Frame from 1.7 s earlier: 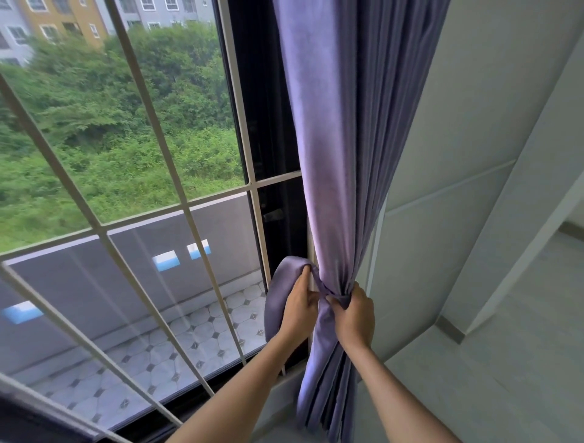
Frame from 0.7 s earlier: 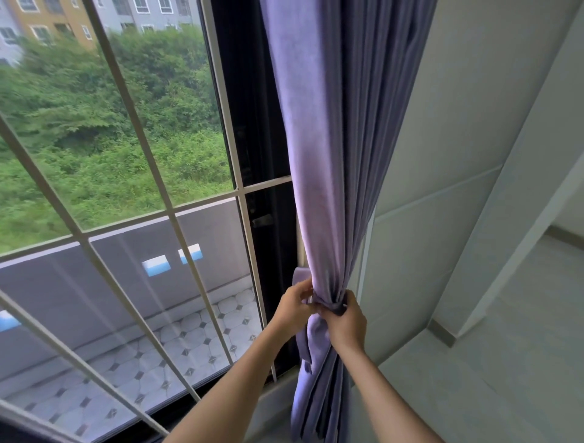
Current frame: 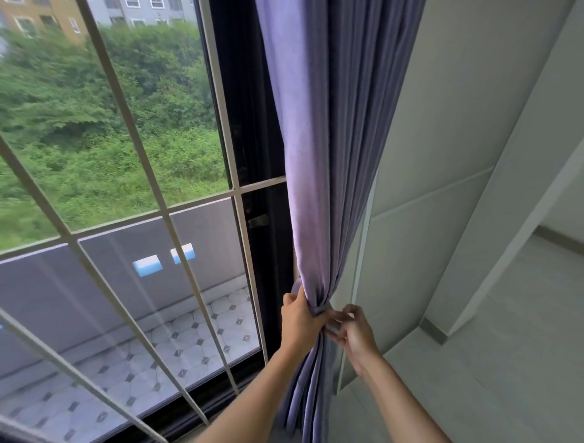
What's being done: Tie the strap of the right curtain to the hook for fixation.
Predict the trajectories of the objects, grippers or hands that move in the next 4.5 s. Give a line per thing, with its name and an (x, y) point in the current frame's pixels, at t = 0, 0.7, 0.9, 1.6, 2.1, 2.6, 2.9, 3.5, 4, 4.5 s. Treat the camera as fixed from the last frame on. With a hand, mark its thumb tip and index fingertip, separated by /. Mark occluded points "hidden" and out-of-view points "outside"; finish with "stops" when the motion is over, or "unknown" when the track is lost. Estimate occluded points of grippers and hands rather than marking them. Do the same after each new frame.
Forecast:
purple pleated curtain: (330, 187) (328, 179) (327, 178) (308, 184) (307, 186) (314, 185) (318, 186) (317, 184) (312, 187) (299, 190)
purple fabric tieback strap: (297, 287) (322, 301) (319, 300) (342, 271) (360, 286) (349, 347) (328, 346) (316, 336) (305, 315) (294, 311)
left hand: (331, 311)/(321, 294) (309, 311)/(314, 313) (305, 308)/(308, 311) (307, 308)/(307, 309) (305, 307)/(308, 308) (318, 307)/(313, 302) (334, 320)/(317, 299) (290, 319)/(302, 297) (283, 327)/(297, 295) (267, 319)/(281, 303)
right hand: (342, 335)/(343, 316) (331, 260)/(326, 265) (323, 279)/(318, 276) (351, 285)/(354, 274) (381, 296)/(382, 279) (329, 375)/(330, 357) (315, 365)/(316, 351) (330, 342)/(332, 332) (311, 311)/(318, 287) (286, 315)/(303, 287)

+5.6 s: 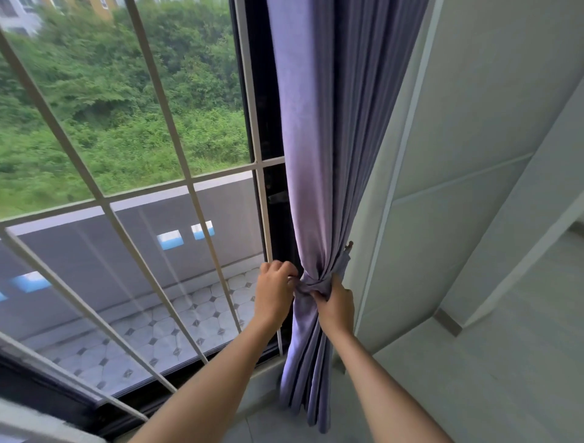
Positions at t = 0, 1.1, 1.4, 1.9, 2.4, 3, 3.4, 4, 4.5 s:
purple pleated curtain: (328, 169) (329, 171) (320, 171) (314, 169) stops
purple fabric tieback strap: (316, 284) (338, 281) (342, 279) (340, 274) (336, 273) (337, 269) (334, 271) (332, 276) (329, 278)
left hand: (293, 280)/(293, 277) (339, 299)/(336, 279) (331, 296)/(337, 284) (329, 294)/(332, 282) (325, 292)/(326, 276) (322, 293)/(323, 276) stops
right hand: (312, 287)/(322, 279) (361, 275)/(337, 281) (348, 268)/(339, 272) (347, 250)/(349, 257) (365, 250)/(352, 253) (359, 239)/(358, 239) (353, 242)/(353, 237) (350, 250)/(353, 267) (354, 255)/(352, 248)

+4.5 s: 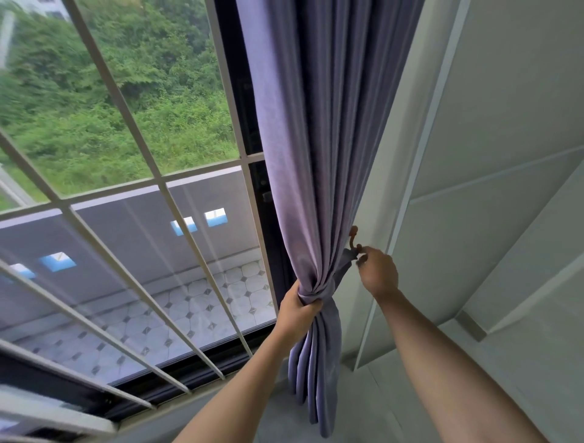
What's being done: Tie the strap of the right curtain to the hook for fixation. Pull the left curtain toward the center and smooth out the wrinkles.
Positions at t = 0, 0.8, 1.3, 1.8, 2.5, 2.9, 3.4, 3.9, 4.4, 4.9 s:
purple pleated curtain: (319, 160) (351, 167) (350, 165) (332, 159) (324, 172) (320, 164) (332, 167) (353, 174) hidden hidden
purple fabric tieback strap: (324, 290) (330, 313) (330, 313) (330, 313) (330, 313) (330, 313) (330, 313) (330, 313) hidden hidden
left hand: (317, 304)/(322, 284) (322, 330)/(320, 329) (329, 344)/(326, 344) (312, 338)/(313, 339) (304, 330)/(313, 330) (306, 322)/(307, 327) (309, 326)/(312, 335) (252, 364)/(252, 372) outside unknown
right hand: (360, 259)/(359, 250) (345, 329)/(343, 337) (341, 343)/(343, 336) (338, 336)/(335, 340) (334, 329)/(327, 316) (322, 330)/(325, 319) (337, 335)/(333, 334) (279, 364)/(292, 364) outside unknown

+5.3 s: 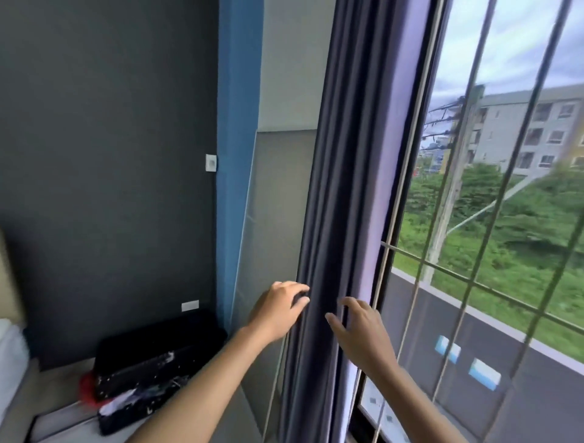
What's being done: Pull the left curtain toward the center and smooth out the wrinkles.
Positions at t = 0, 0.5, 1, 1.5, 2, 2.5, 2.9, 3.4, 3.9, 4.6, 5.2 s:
purple pleated curtain: (351, 210) (351, 210) (351, 210) (367, 193) (375, 216) (382, 230) (378, 234) (371, 237) (360, 231) (367, 242) (369, 244)
left hand: (306, 295)/(308, 286) (296, 217)/(300, 208) (305, 197)/(302, 179) (316, 223)/(321, 223) (306, 239)/(317, 241) (305, 249)/(317, 247) (304, 259)/(315, 255) (303, 258)/(312, 256) (301, 255)/(311, 254) (298, 256)/(308, 255) (303, 264)/(312, 257)
right hand: (329, 312)/(339, 298) (312, 202)/(321, 192) (300, 189)/(314, 175) (323, 238)/(336, 225) (319, 263)/(328, 258) (315, 301)/(329, 292) (299, 291)/(310, 284) (293, 294)/(297, 292) (327, 236)/(345, 225) (300, 296)/(306, 294) (291, 302)/(298, 297)

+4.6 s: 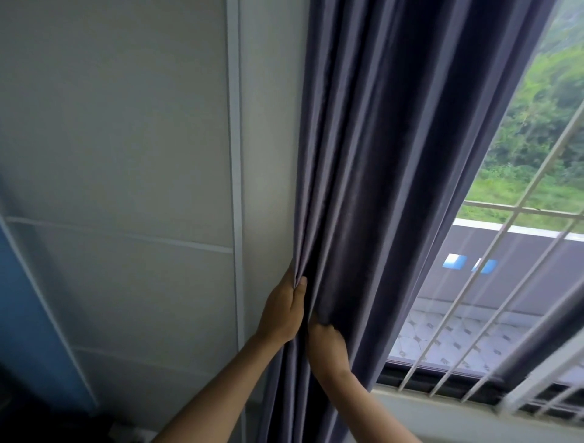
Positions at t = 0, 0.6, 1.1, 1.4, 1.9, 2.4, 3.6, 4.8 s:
purple pleated curtain: (379, 201) (384, 204) (378, 212) (378, 214) (382, 218) (383, 207) (388, 214) (360, 207)
left hand: (302, 276)/(304, 261) (311, 283)/(308, 260) (312, 279)/(308, 262) (313, 281)/(307, 263) (325, 289)/(316, 268) (324, 284)/(315, 265) (346, 295)/(325, 264) (330, 287)/(329, 278)
right hand: (316, 327)/(312, 314) (315, 348)/(307, 328) (367, 237)/(394, 204) (338, 344)/(333, 316) (323, 354)/(319, 327) (322, 334)/(316, 300) (322, 335)/(321, 320) (351, 305)/(351, 285)

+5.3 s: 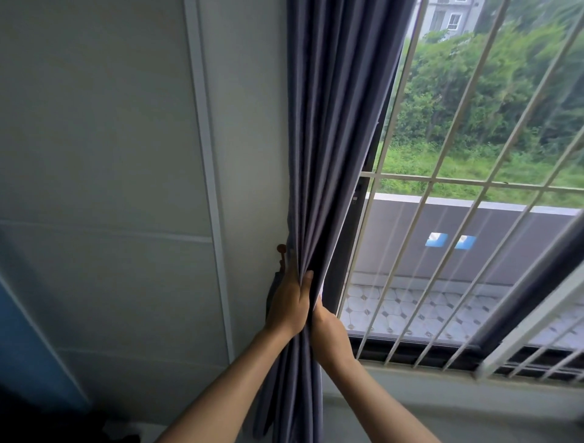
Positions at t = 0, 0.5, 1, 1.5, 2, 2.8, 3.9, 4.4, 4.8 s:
purple pleated curtain: (324, 192) (324, 190) (336, 194) (345, 193) (357, 195) (370, 205) (365, 200) (361, 209) (376, 203)
left hand: (310, 268)/(299, 251) (318, 272)/(309, 249) (333, 270)/(321, 293) (347, 275)/(335, 299) (352, 260)/(348, 266) (350, 272)/(352, 263) (347, 291)/(349, 289) (345, 293)/(343, 293) (343, 287)/(342, 286)
right hand: (315, 319)/(316, 273) (288, 334)/(287, 309) (316, 320)/(317, 301) (345, 323)/(337, 293) (358, 322)/(346, 308) (359, 329)/(350, 314) (377, 345)/(357, 324) (378, 333)/(367, 322) (377, 332)/(367, 320)

